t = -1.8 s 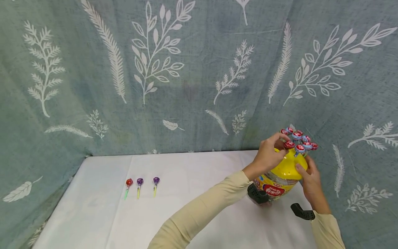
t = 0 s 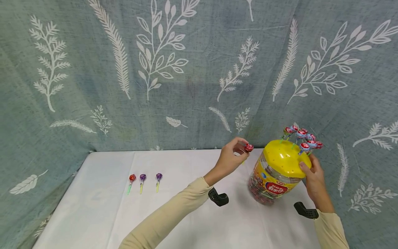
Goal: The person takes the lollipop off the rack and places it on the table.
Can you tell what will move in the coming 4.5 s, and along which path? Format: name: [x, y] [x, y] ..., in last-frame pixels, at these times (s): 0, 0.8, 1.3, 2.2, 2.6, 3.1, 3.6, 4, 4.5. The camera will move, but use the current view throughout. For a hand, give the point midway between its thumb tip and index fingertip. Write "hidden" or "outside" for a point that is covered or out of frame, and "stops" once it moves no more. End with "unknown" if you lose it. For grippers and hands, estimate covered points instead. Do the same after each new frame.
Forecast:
dark red lollipop: [249, 149] [222, 155] [207, 159] [183, 167] [176, 171] [173, 174] [173, 176] [173, 176] hidden
left hand: [241, 148] [214, 155] [200, 158] [177, 167] [170, 170] [167, 174] [166, 175] [166, 174] [174, 169]

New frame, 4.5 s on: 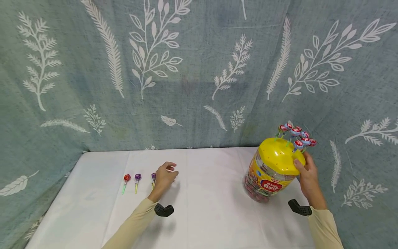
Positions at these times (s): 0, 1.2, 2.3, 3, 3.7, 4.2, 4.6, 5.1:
light blue lollipop: [298, 145] [298, 145] [298, 145] [298, 145] [299, 142] [293, 135] [277, 136] [258, 138]
left hand: [170, 168] [209, 156] [249, 146] [277, 145] [290, 142] [284, 135] [269, 136] [250, 139]

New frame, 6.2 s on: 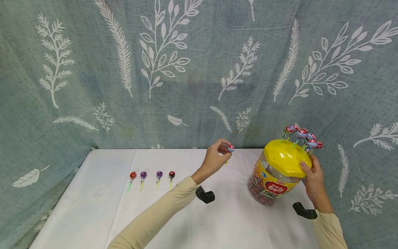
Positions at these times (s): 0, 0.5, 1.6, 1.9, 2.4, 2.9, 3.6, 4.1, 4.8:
light blue lollipop: [231, 149] [215, 155] [192, 167] [186, 171] [184, 174] stops
left hand: [224, 149] [208, 155] [185, 167] [179, 171] [177, 174] [177, 173] [189, 162] [204, 155] [227, 149]

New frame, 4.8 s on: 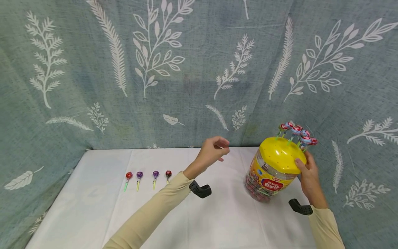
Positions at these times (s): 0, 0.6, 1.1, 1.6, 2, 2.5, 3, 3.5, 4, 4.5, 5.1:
light blue lollipop: [305, 140] [305, 140] [305, 140] [305, 140] [306, 141] [309, 136] [302, 137] [283, 137] [263, 139] [243, 141] [224, 148]
left hand: [222, 147] [249, 143] [273, 138] [289, 141] [300, 141] [302, 136] [294, 136] [276, 137] [256, 140] [237, 140] [219, 147]

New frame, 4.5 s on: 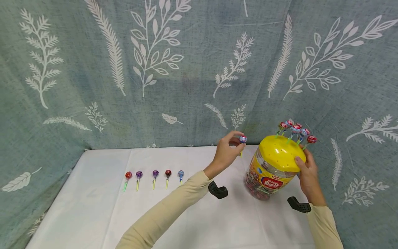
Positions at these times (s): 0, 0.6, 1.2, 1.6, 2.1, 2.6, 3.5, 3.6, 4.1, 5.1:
light blue lollipop: [243, 140] [223, 147] [208, 155] [198, 162] [191, 167] [189, 172] [191, 176] stops
left hand: [237, 139] [219, 146] [203, 155] [193, 161] [185, 167] [183, 171] [185, 167] [186, 165] [202, 156] [240, 135]

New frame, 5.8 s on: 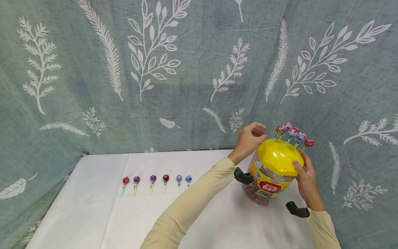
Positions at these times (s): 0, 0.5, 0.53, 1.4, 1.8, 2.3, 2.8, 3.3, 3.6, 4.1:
green and red lollipop: [280, 129] [280, 131] [281, 131] [272, 126] [258, 130] [245, 138] [232, 148] [223, 158] [217, 164] [207, 169]
left hand: [259, 133] [270, 132] [269, 132] [263, 127] [249, 132] [237, 140] [225, 150] [215, 160] [209, 165] [199, 170]

